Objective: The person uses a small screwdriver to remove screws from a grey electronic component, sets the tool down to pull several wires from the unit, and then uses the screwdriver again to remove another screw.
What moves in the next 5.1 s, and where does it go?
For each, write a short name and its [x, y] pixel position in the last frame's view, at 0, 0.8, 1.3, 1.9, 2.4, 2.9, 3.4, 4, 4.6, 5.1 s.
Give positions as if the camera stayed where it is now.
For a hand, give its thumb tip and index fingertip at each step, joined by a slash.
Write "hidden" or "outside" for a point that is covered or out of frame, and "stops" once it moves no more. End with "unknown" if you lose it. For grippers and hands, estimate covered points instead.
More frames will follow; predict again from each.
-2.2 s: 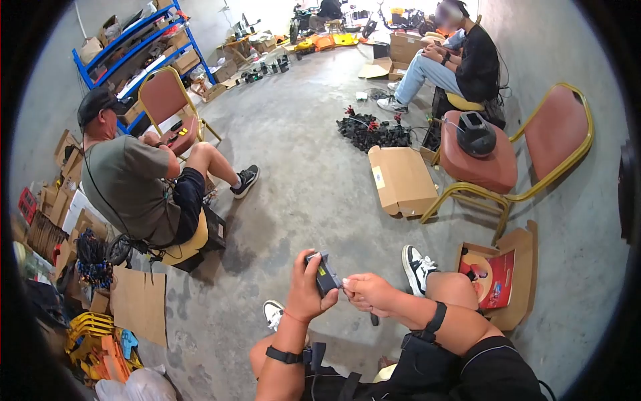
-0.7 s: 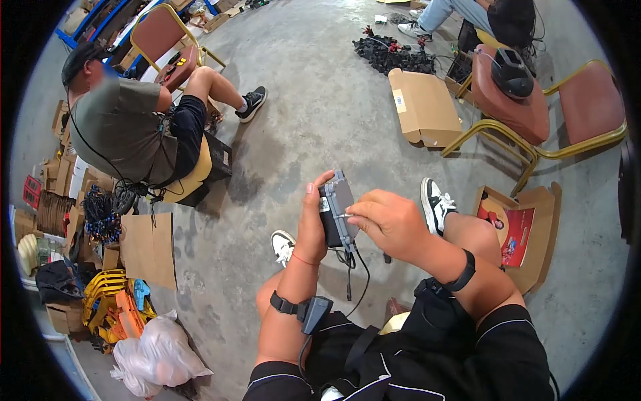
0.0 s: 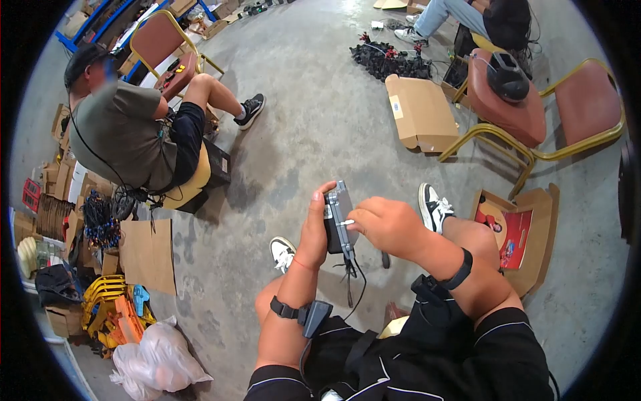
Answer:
grey electronic box with black wires: [338, 219] [338, 226] [326, 217] [331, 218] [332, 219] [330, 218] [323, 215] [312, 213] [306, 204] [307, 194]
small silver screw: [347, 223] [343, 236] [344, 238] [343, 236] [344, 238] [344, 241] [344, 243] [357, 225] [349, 234] hidden
left hand: [314, 191]/[336, 185] [322, 200]/[340, 191] [325, 230]/[317, 184] [302, 188]/[332, 188] [306, 187]/[332, 187] [305, 191]/[324, 185] [308, 205]/[312, 183] [300, 229]/[297, 183] [268, 195]/[303, 178] [278, 191]/[314, 174]
right hand: [354, 227]/[356, 216] [347, 238]/[355, 238] [345, 239]/[348, 244] [352, 241]/[350, 230] [356, 243]/[353, 234] [349, 242]/[354, 238] [345, 241]/[346, 245] [358, 227]/[359, 234] [352, 229]/[346, 234] [340, 246]/[337, 246]

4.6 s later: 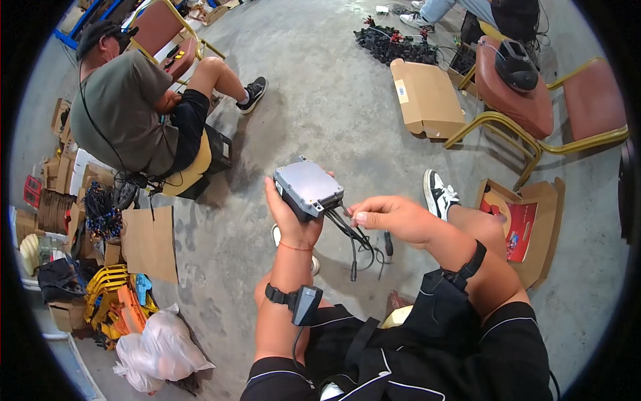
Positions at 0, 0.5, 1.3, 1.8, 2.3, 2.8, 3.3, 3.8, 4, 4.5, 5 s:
grey electronic box with black wires: [309, 188] [309, 178] [347, 174] [308, 173] [259, 172] [263, 184] [281, 183] [289, 182] stops
small silver screw: [354, 221] hidden hidden hidden [381, 206] [381, 216] [380, 224] [380, 231] stops
left hand: [269, 179]/[305, 162] [279, 175]/[318, 158] [330, 175]/[368, 185] [324, 174]/[336, 175] [286, 169]/[292, 168] [280, 180]/[285, 179] [290, 182]/[297, 180] [296, 183]/[303, 182] stops
right hand: [357, 215]/[351, 221] [345, 234]/[341, 234] [355, 213]/[354, 212] [355, 195]/[354, 190] [381, 207]/[379, 210] [382, 248]/[381, 253] [380, 239]/[379, 242] [380, 234]/[378, 236] stops

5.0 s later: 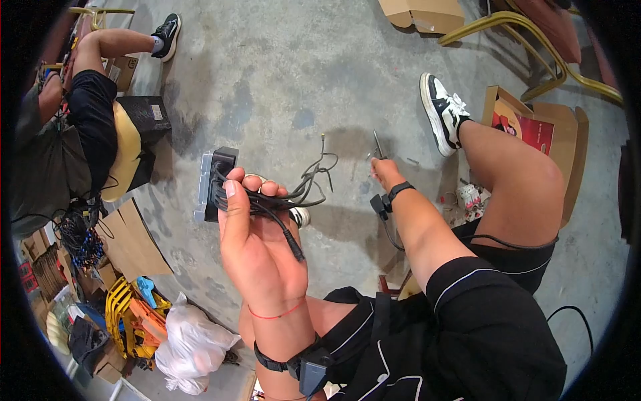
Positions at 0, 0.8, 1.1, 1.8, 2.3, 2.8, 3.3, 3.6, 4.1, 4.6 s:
grey electronic box with black wires: [215, 185] [218, 185] [223, 183] [217, 187] [242, 169] [243, 167] [231, 173] [223, 175] [239, 167] [239, 159]
left hand: [224, 186]/[238, 171] [229, 185]/[241, 172] [233, 183]/[247, 169] [229, 195]/[242, 175] [236, 197]/[250, 176] [242, 196]/[255, 174] [243, 195]/[258, 176] [248, 195]/[260, 178] [251, 195]/[262, 178] [252, 194]/[264, 174]
right hand: [373, 159]/[372, 165] [386, 173]/[392, 171] [389, 172]/[392, 170] [391, 173]/[396, 172] [408, 159]/[411, 154] [381, 152]/[382, 147] stops

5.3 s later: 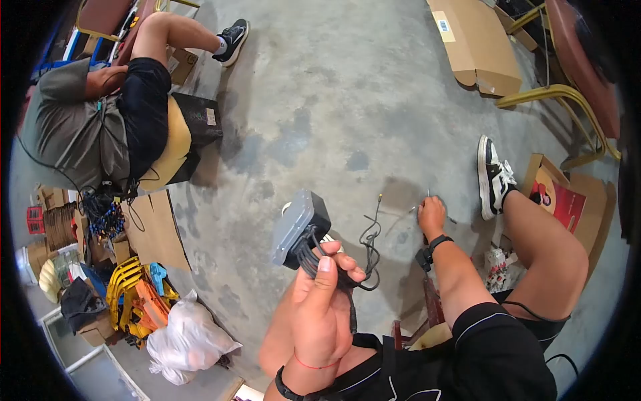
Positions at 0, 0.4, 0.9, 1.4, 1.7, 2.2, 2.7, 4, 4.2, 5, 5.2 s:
grey electronic box with black wires: [301, 229] [300, 235] [295, 239] [306, 239] [331, 241] [400, 268] [409, 248] [371, 212] [365, 205] [392, 198] [395, 195]
small silver screw: hidden hidden hidden hidden [433, 214] [451, 307] [460, 283] [434, 265] [426, 263] [435, 273] [439, 273]
left hand: [323, 260]/[335, 244] [326, 264]/[338, 249] [327, 257]/[339, 244] [339, 255]/[347, 249] [376, 257]/[374, 250] [441, 306]/[437, 281] [454, 286]/[444, 268] [425, 264]/[413, 243] [420, 261]/[408, 236] [431, 274]/[422, 238] [434, 273]/[426, 238]
right hand: [420, 207]/[424, 205] [422, 209]/[426, 208] [427, 211]/[430, 211] [429, 203]/[434, 203] [434, 221]/[442, 216] [465, 324]/[479, 319] [470, 292]/[483, 291] [450, 278]/[454, 276] [445, 281]/[449, 277] [449, 290]/[445, 280] [456, 290]/[450, 281]

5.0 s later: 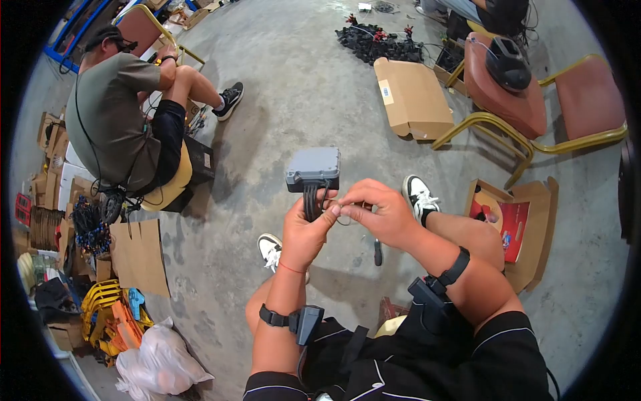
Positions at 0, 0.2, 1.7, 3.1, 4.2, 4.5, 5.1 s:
grey electronic box with black wires: [312, 168] [313, 166] [313, 182] [303, 186] [299, 194] [300, 195] [306, 190]
small silver screw: [339, 205] [340, 204] [336, 216] [338, 211] [326, 216] [329, 214] [347, 192]
left hand: [337, 206]/[332, 193] [339, 206]/[334, 192] [334, 217]/[329, 201] [334, 210]/[324, 198] [328, 214]/[317, 205] [330, 213]/[319, 208] [318, 199]/[328, 202]
right hand: [345, 209]/[341, 203] [348, 207]/[344, 203] [343, 216]/[339, 213] [343, 214]/[344, 209] [333, 221]/[331, 214] [336, 219]/[334, 215] [352, 191]/[349, 190]

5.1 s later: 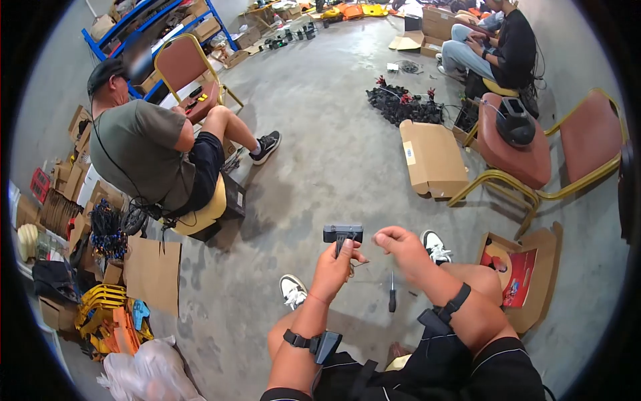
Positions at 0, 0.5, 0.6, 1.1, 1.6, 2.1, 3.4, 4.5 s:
grey electronic box with black wires: [343, 234] [370, 222] [376, 222] [375, 224] [359, 241] [352, 243] [361, 245] [359, 242]
small silver screw: [375, 238] [389, 222] [389, 223] [385, 225] [369, 245] [384, 232] [385, 226] [384, 231]
left hand: [352, 241]/[359, 245] [374, 264]/[375, 259] [375, 266]/[376, 261] [376, 255]/[367, 242] [358, 244]/[359, 231] [351, 243]/[348, 231] [363, 247]/[357, 235] [371, 255]/[355, 240]
right hand: [379, 237]/[376, 237] [397, 223]/[387, 223] [398, 221]/[388, 221] [391, 226]/[383, 228] [375, 246]/[369, 246] [389, 232]/[382, 231] [391, 230]/[384, 223] [387, 234]/[392, 227]

